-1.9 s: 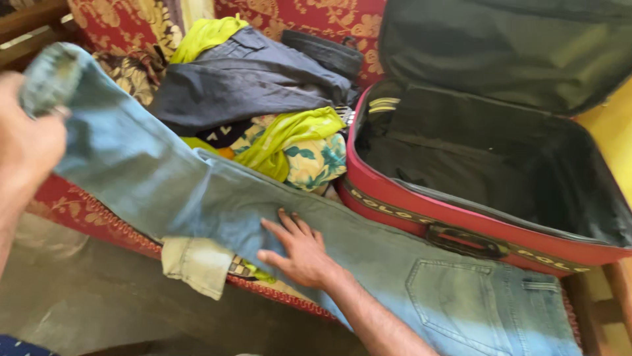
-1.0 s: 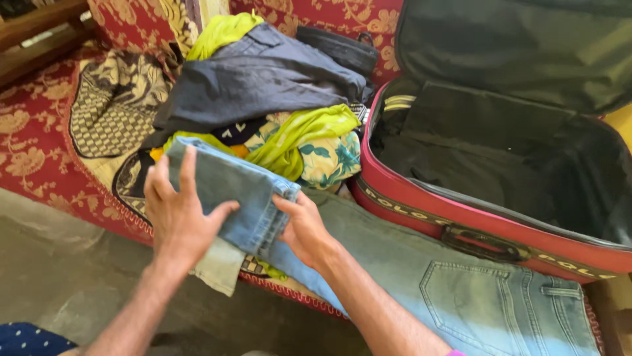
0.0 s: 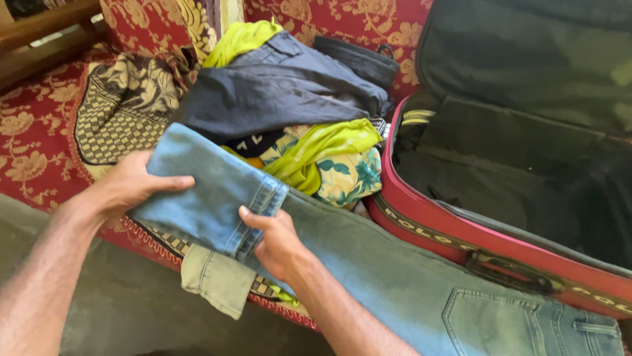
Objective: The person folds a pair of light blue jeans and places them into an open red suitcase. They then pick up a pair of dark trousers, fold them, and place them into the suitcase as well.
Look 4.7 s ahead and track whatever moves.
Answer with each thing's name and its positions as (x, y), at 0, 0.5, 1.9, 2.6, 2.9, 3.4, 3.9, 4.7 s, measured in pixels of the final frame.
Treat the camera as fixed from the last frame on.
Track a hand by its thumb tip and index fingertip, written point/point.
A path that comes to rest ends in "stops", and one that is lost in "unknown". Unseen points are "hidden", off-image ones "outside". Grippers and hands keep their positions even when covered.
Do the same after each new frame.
light blue jeans: (355, 259) (358, 255) (415, 296) (407, 301) (411, 297) (404, 295) (405, 306) (413, 310)
left hand: (191, 188)/(193, 169) (206, 182)/(205, 163) (318, 228)/(320, 196) (319, 227)/(321, 196) (351, 233)/(340, 192) (373, 254)/(359, 210) (375, 250)/(359, 210) (372, 243)/(371, 220)
right hand: (239, 210)/(235, 199) (245, 195)/(286, 189) (348, 228)/(369, 208) (381, 290)/(395, 253) (540, 293)/(590, 310) (534, 314)/(608, 334) (555, 314)/outside (376, 301)/(385, 263)

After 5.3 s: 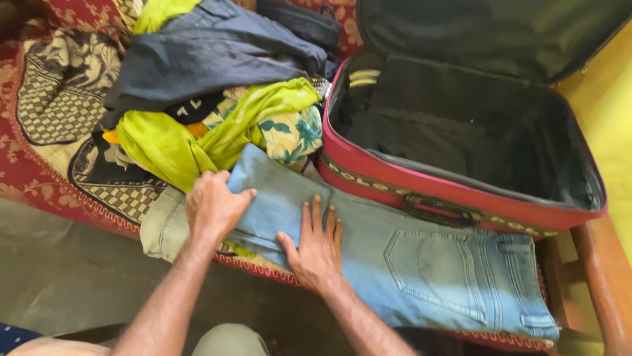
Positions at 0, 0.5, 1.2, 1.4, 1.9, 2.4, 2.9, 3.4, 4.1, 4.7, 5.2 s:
light blue jeans: (375, 257) (420, 251) (406, 250) (393, 246) (349, 240) (350, 244) (364, 243) (366, 238) (363, 245) (361, 244) (379, 244)
left hand: (256, 192)/(230, 175) (351, 207)/(332, 179) (356, 208)/(327, 206) (345, 199)/(327, 197) (335, 218)/(319, 178) (338, 217)/(320, 177) (322, 205)/(278, 175) (308, 206)/(276, 190) (306, 207)/(271, 188) (305, 206)/(274, 188) (327, 200)/(315, 182)
right hand: (279, 235)/(308, 200) (355, 206)/(339, 206) (389, 227)/(408, 219) (371, 223)/(382, 212) (354, 234)/(367, 210) (425, 232)/(467, 235) (387, 268)/(406, 240) (349, 283)/(342, 259) (327, 309)/(317, 299) (349, 249)/(344, 236) (339, 264)/(352, 221)

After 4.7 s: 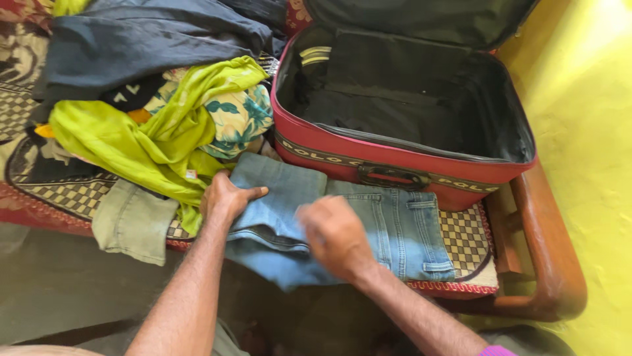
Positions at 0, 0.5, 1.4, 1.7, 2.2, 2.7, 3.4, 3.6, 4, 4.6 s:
light blue jeans: (326, 222) (340, 220) (377, 243) (375, 246) (369, 244) (358, 238) (366, 232) (363, 239) (361, 235) (357, 239)
left hand: (265, 192)/(232, 177) (282, 182)/(268, 164) (393, 208)/(396, 185) (387, 226)/(385, 192) (366, 221)/(348, 184) (367, 186)/(342, 168) (420, 225)/(432, 189) (401, 226)/(414, 193) (327, 192)/(291, 194) (325, 177)/(310, 179)
right hand: (308, 227)/(302, 216) (303, 244)/(313, 201) (409, 209)/(404, 210) (414, 214)/(429, 214) (388, 221)/(415, 217) (396, 228)/(402, 235) (397, 261)/(386, 269) (423, 250)/(468, 249) (405, 197)/(424, 204) (403, 204)/(422, 208)

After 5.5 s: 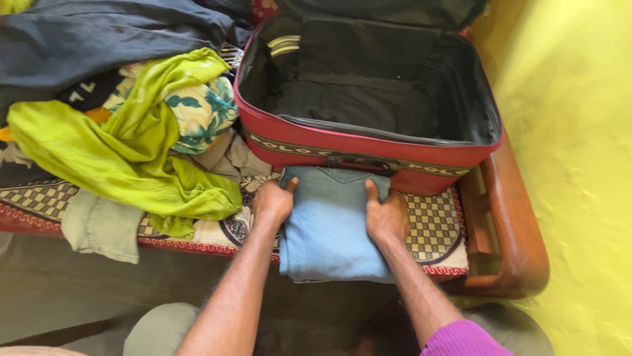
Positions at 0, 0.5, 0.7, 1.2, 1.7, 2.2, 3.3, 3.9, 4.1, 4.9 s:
light blue jeans: (332, 225) (332, 227) (335, 225) (339, 234) (381, 138) (371, 140) (369, 143) (377, 123) (402, 79) (392, 105)
left hand: (296, 180)/(280, 190) (294, 179)/(283, 186) (295, 177)/(283, 186) (333, 201)/(321, 201) (364, 95)/(326, 91) (330, 89)/(315, 102) (334, 112)/(320, 107) (317, 59)/(312, 67) (357, 55)/(351, 83) (371, 95)/(354, 85)
right hand: (368, 181)/(392, 194) (369, 179)/(396, 186) (371, 177)/(393, 194) (369, 185)/(394, 194) (423, 88)/(441, 99) (409, 92)/(440, 108) (408, 95)/(433, 114) (412, 107)/(421, 112) (447, 52)/(442, 65) (412, 102)/(415, 111)

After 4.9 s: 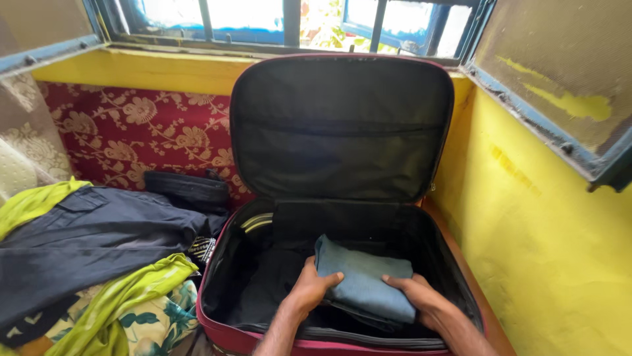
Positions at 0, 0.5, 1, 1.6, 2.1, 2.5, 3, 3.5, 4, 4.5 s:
light blue jeans: (365, 282) (374, 282) (383, 277) stops
left hand: (342, 275)/(326, 260) (352, 294)/(341, 259) (369, 326)/(353, 281) (347, 285)/(342, 268) (334, 293)/(324, 294) (319, 292)/(298, 247) (325, 287)/(300, 240) (326, 290)/(297, 242) (319, 286)/(295, 241) (290, 275)/(267, 227)
right hand: (384, 276)/(391, 278) (396, 279)/(408, 272) (400, 338)/(394, 286) (398, 323)/(398, 276) (396, 318)/(397, 285) (378, 295)/(394, 277) (376, 298)/(398, 260) (377, 295)/(400, 258) (375, 296)/(394, 260) (382, 270)/(403, 227)

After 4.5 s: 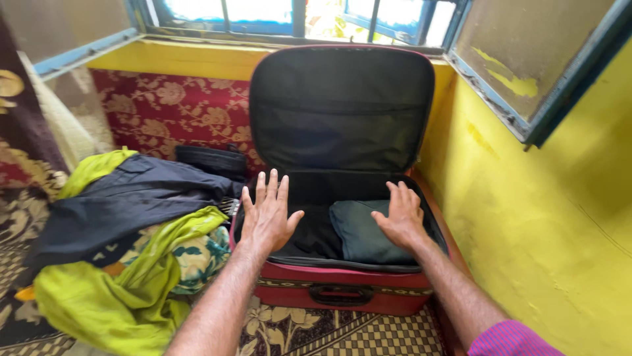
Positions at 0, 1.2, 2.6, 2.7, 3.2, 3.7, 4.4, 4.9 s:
dark navy trousers: (133, 203) (138, 198) (141, 205) (142, 204) (132, 211) (134, 213) (129, 208) (132, 155)
left hand: (301, 213)/(283, 175) (131, 239)/(108, 187) (200, 239)/(186, 206) (203, 239)/(190, 214) (186, 209)/(181, 210) (185, 234)/(179, 230) (159, 187)/(171, 180) (88, 171)/(92, 198)
right hand: (374, 215)/(392, 182) (176, 216)/(180, 193) (277, 249)/(291, 241) (298, 252)/(276, 238) (278, 241)/(288, 228) (280, 238)/(290, 235) (262, 214)/(269, 183) (214, 71)/(199, 49)

